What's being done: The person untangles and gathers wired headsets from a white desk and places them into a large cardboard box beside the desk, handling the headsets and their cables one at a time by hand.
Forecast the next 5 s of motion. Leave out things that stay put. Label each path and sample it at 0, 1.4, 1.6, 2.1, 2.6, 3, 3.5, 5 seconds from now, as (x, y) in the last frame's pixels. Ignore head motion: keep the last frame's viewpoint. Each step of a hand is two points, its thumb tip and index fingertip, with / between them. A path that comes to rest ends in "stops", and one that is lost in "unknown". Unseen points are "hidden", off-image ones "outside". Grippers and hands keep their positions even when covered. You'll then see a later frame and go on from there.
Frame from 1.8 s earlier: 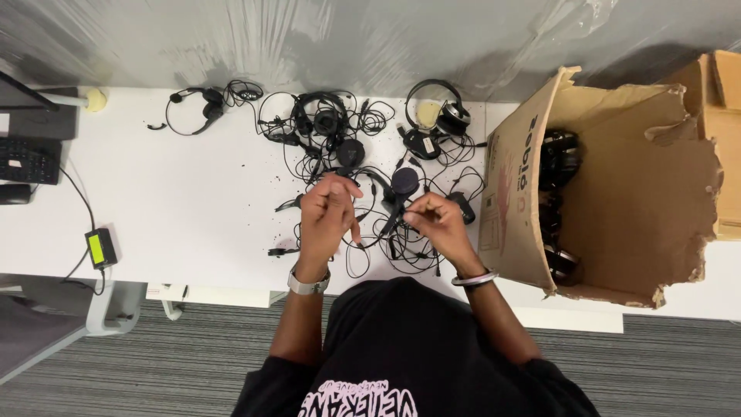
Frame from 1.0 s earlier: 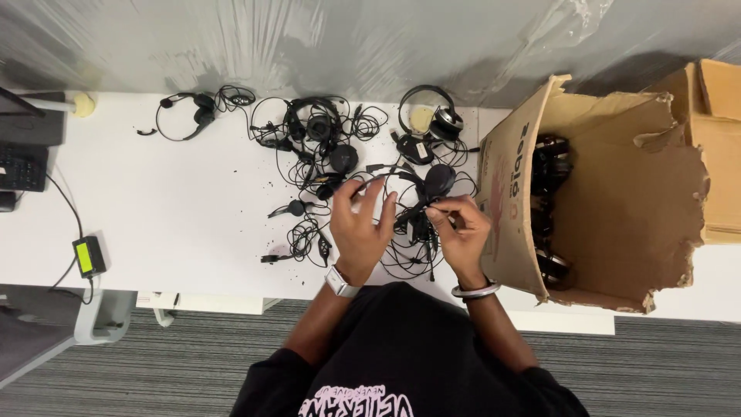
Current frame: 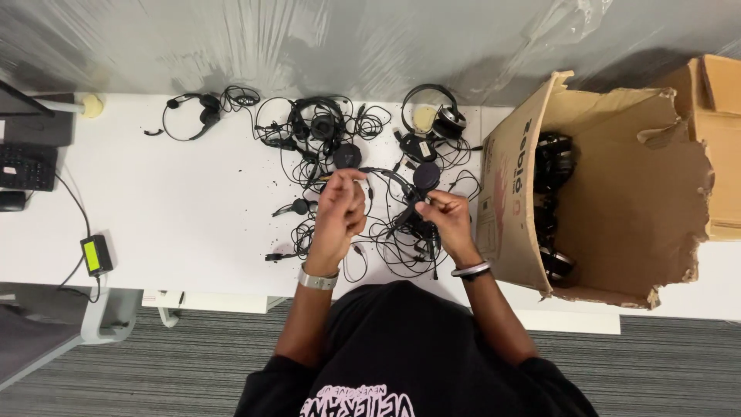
black wired headset with microphone boom: (410, 185) (376, 188) (365, 176) (398, 203) (416, 204) (396, 214) (414, 201) (420, 202)
left hand: (347, 181)/(361, 180) (374, 182)/(376, 184) (352, 172)/(357, 173) (393, 198)/(395, 187) (406, 213)/(404, 189) (386, 206)/(384, 193) (403, 213)/(397, 214) (420, 200)/(411, 180)
right hand: (419, 204)/(421, 200) (497, 213)/(498, 210) (430, 229)/(434, 234) (407, 206)/(403, 194) (429, 186)/(422, 193) (422, 208)/(424, 209) (424, 198)/(425, 184) (428, 215)/(422, 198)

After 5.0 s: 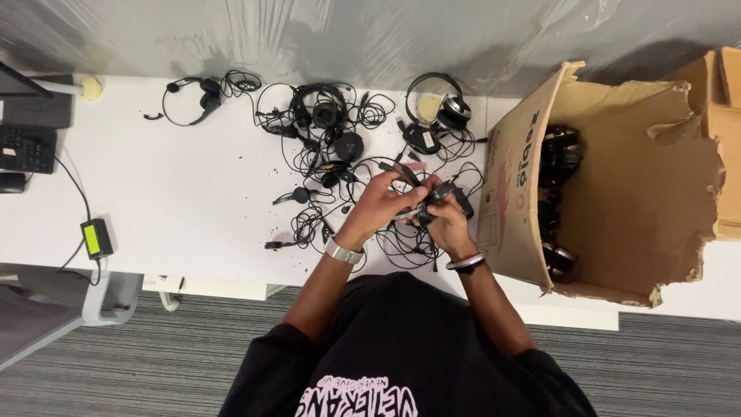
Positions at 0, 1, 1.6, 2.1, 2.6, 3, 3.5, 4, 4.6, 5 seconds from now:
black wired headset with microphone boom: (425, 195) (408, 179) (425, 193) (387, 168) (406, 186) (404, 180) (410, 188) (415, 186) (394, 180) (416, 194)
left hand: (425, 193)/(416, 172) (404, 181)/(403, 172) (418, 197)/(421, 192) (381, 164)/(377, 158) (403, 187)/(404, 182) (397, 178)/(395, 175) (403, 187)/(401, 182) (409, 190)/(408, 187) (387, 182)/(386, 178) (402, 204)/(411, 191)
right hand: (433, 208)/(427, 191) (424, 232)/(421, 228) (433, 161)/(438, 157) (397, 221)/(395, 213) (420, 162)/(423, 151) (400, 203)/(396, 211) (425, 207)/(427, 203) (422, 189)/(417, 190) (438, 215)/(433, 208) (439, 143)/(435, 151)

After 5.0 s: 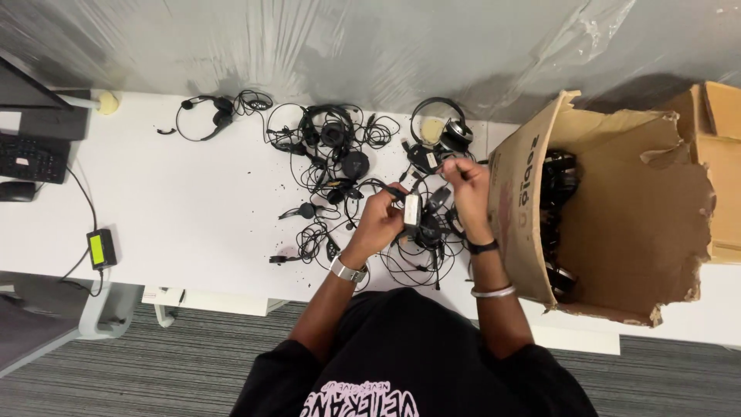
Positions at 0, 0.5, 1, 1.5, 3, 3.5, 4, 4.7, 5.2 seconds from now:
black wired headset with microphone boom: (420, 207) (400, 185) (421, 215) (404, 193) (411, 192) (431, 220) (419, 205) (424, 217) (427, 210)
left hand: (407, 217)/(416, 204) (385, 188)/(387, 173) (403, 212)/(409, 200) (393, 202)/(393, 188) (396, 195)/(398, 185) (416, 219)/(426, 208) (406, 207)/(409, 197) (409, 214)/(419, 204) (414, 211)/(419, 201)
right hand: (444, 159)/(440, 166) (416, 226)/(415, 223) (430, 196)/(432, 192) (407, 219)/(406, 228) (416, 237)/(415, 232) (446, 199)/(448, 191) (413, 237)/(405, 238) (435, 214)/(444, 208) (435, 221)/(429, 211)

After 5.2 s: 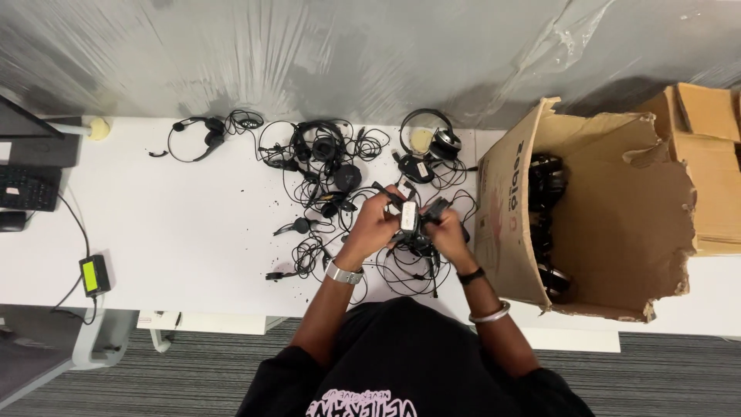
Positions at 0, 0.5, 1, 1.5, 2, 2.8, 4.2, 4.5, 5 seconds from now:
black wired headset with microphone boom: (417, 215) (409, 207) (421, 223) (408, 206) (420, 217) (404, 209) (403, 210) (414, 224) (403, 220)
left hand: (404, 217)/(408, 207) (392, 210)/(397, 198) (410, 227)/(416, 219) (402, 209)/(400, 199) (408, 220)/(413, 208) (396, 210)/(398, 199) (393, 212)/(397, 203) (401, 222)/(408, 214) (397, 227)/(403, 211)
right hand: (426, 226)/(419, 216) (421, 247)/(423, 240) (435, 210)/(441, 201) (406, 237)/(406, 239) (437, 225)/(440, 222) (404, 254)/(395, 247) (407, 258)/(409, 252) (421, 227)/(430, 218) (424, 205)/(420, 203)

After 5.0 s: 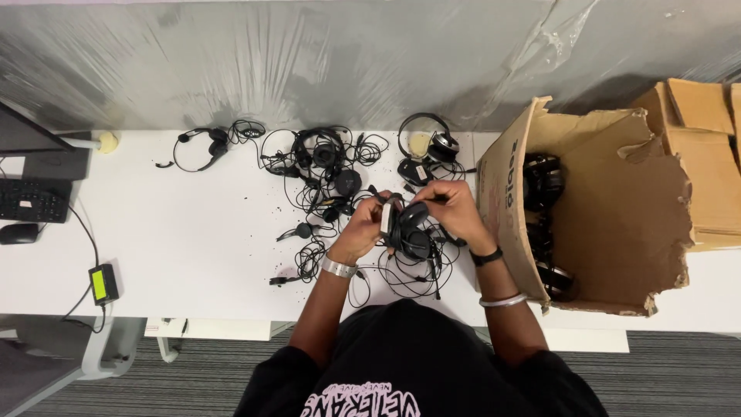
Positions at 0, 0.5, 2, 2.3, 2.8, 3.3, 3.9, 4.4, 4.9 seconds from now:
black wired headset with microphone boom: (401, 220) (400, 200) (390, 192) (406, 211) (411, 220) (416, 222) (413, 222) stops
left hand: (395, 226)/(400, 211) (395, 202)/(392, 193) (395, 196)/(386, 182) (413, 218)/(414, 199) (415, 221)/(423, 205) (420, 224)/(409, 205) (415, 221)/(407, 203) (418, 218)/(413, 205) (409, 215)/(410, 207)
right hand: (420, 205)/(416, 202) (404, 227)/(407, 223) (407, 260)/(404, 234) (422, 218)/(417, 210) (426, 199)/(423, 189) (424, 227)/(420, 202) (419, 224)/(421, 201) (425, 213)/(423, 209) (421, 211)/(418, 204)

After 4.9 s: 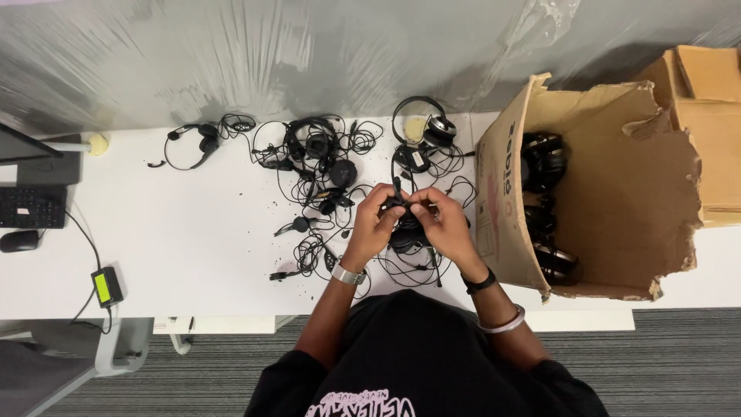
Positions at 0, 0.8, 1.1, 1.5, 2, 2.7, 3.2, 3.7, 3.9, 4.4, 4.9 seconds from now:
left hand: (404, 208)/(404, 200) (411, 204)/(406, 195) (410, 201)/(406, 194) (408, 201)/(406, 190) (403, 200)/(400, 191) (373, 197)/(384, 185) (353, 186)/(357, 199) (335, 182)/(354, 194) (347, 186)/(366, 199) (366, 201)/(379, 211) (369, 203)/(383, 213)
right hand: (416, 203)/(413, 196) (428, 191)/(424, 195) (416, 207)/(416, 194) (424, 203)/(425, 196) (419, 213)/(432, 209) (415, 224)/(419, 211) (436, 211)/(440, 210) (432, 238)/(433, 228) (435, 244)/(431, 233) (457, 205)/(450, 201) (429, 208)/(434, 191)

